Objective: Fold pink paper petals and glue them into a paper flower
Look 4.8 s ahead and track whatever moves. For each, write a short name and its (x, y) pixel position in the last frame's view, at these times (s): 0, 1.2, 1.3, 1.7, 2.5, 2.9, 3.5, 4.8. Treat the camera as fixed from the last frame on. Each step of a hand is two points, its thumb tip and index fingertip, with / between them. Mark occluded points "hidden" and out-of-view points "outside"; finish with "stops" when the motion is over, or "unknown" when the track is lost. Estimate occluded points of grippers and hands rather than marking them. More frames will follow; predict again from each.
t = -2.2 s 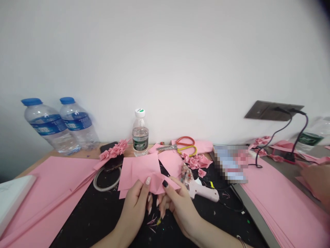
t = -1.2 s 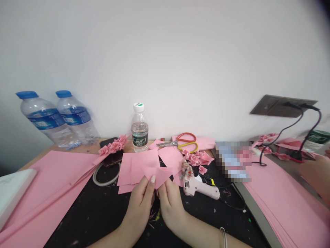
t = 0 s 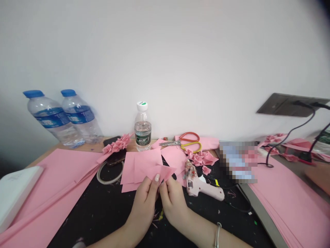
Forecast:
folded pink paper piece: (163, 173) (152, 172) (153, 171) (154, 172) (155, 174) (156, 173) (169, 197) (170, 197)
left hand: (159, 177)/(157, 191) (155, 174)/(147, 166) (155, 174)/(145, 165) (157, 174)/(154, 168) (160, 175)/(158, 185) (160, 175)/(160, 181) (168, 197)/(164, 202) (167, 193)/(162, 203)
right hand: (162, 181)/(156, 186) (162, 179)/(161, 180) (165, 174)/(164, 175) (168, 172)/(168, 182) (168, 172)/(167, 180) (168, 174)/(168, 186) (169, 187)/(179, 198) (171, 191)/(179, 203)

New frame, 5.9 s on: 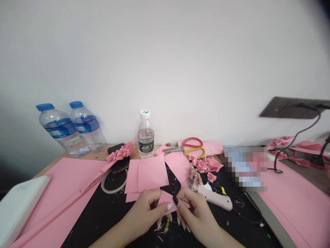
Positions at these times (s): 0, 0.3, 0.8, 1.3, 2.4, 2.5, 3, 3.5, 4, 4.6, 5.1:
folded pink paper piece: (167, 202) (168, 208) (169, 196) (170, 189) (169, 194) (169, 194) (168, 195) (166, 197) (168, 204) (171, 207) (171, 205)
left hand: (172, 204)/(171, 214) (175, 211)/(175, 223) (166, 191)/(160, 206) (163, 189)/(157, 203) (166, 191)/(162, 201) (166, 191)/(162, 200) (166, 191)/(164, 200) (167, 195)/(166, 203) (170, 207)/(167, 210) (172, 214)/(169, 212) (173, 212)/(171, 210)
right hand: (174, 199)/(179, 210) (174, 204)/(180, 218) (179, 194)/(186, 210) (183, 187)/(187, 201) (180, 193)/(179, 199) (181, 193)/(179, 198) (177, 198)/(176, 188) (172, 209)/(172, 209) (172, 222)/(175, 212) (172, 204)/(179, 207) (175, 197)/(182, 202)

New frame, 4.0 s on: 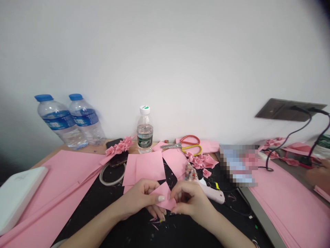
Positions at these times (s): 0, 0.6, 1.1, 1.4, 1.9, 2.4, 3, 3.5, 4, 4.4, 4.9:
folded pink paper piece: (165, 196) (167, 199) (168, 196) (168, 196) (168, 196) (167, 197) (167, 197) (167, 198) (165, 201) (166, 206) (169, 211)
left hand: (166, 199)/(163, 201) (169, 205)/(165, 203) (169, 203)/(167, 201) (170, 204)/(167, 201) (171, 201)/(168, 200) (171, 199)/(169, 201) (171, 198)/(167, 202) (173, 202)/(170, 205) (171, 211)/(171, 211) (172, 218)/(171, 217) (172, 218)/(171, 218)
right hand: (168, 212)/(171, 203) (169, 196)/(175, 199) (172, 189)/(178, 194) (173, 188)/(178, 195) (174, 189)/(179, 195) (174, 190)/(179, 197) (175, 190)/(177, 195) (174, 191)/(181, 204) (172, 194)/(180, 206) (169, 200)/(179, 215) (172, 194)/(181, 208)

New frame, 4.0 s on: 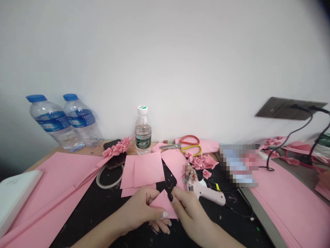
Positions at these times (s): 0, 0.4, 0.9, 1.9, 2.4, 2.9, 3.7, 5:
folded pink paper piece: (164, 205) (165, 210) (169, 215) (167, 192) (168, 195) (163, 195) (163, 190) (167, 203)
left hand: (170, 215)/(170, 215) (171, 222)/(171, 221) (171, 223)/(170, 222) (166, 191)/(164, 199) (167, 192)/(165, 203) (163, 187)/(165, 194) (163, 186)/(163, 193) (167, 198)/(169, 205)
right hand: (171, 197)/(179, 210) (168, 203)/(179, 219) (171, 196)/(181, 212) (176, 190)/(176, 185) (178, 191)/(168, 194) (177, 196)/(164, 195) (180, 195)/(175, 174) (171, 193)/(175, 210)

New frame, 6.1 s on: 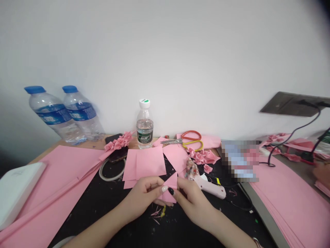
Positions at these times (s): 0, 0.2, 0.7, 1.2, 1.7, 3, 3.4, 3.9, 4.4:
folded pink paper piece: (169, 189) (169, 190) (168, 192) (168, 195) (168, 190) (168, 185) (161, 183) (162, 185) (160, 179)
left hand: (169, 187)/(168, 193) (169, 187)/(168, 192) (167, 186)/(163, 197) (168, 188)/(166, 199) (168, 189)/(158, 202) (161, 174)/(168, 192) (166, 179)/(167, 190) (171, 189)/(172, 187) (165, 179)/(165, 185)
right hand: (173, 189)/(176, 199) (173, 189)/(175, 200) (174, 188)/(175, 199) (173, 188)/(183, 200) (170, 193)/(178, 202) (179, 185)/(170, 183) (174, 193)/(166, 185) (176, 185)/(178, 194) (182, 192)/(171, 184)

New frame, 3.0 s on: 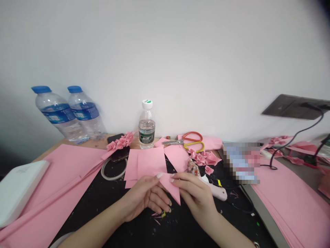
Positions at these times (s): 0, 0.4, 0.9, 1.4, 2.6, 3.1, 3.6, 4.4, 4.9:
folded pink paper piece: (170, 185) (162, 184) (164, 186) (162, 179) (166, 188) (165, 183) (165, 185) stops
left hand: (163, 174)/(169, 193) (167, 179)/(168, 190) (172, 189)/(173, 188) (166, 179)/(166, 186) (173, 193)/(174, 192) (170, 186)/(172, 187) (173, 189)/(173, 187) (174, 193)/(173, 188) (174, 193)/(171, 186)
right hand: (180, 186)/(171, 184) (176, 193)/(167, 185) (177, 186)/(180, 194) (184, 193)/(172, 185) (174, 186)/(179, 192) (174, 191)/(180, 195) (174, 184)/(181, 193) (173, 184)/(181, 193) (171, 186)/(179, 192)

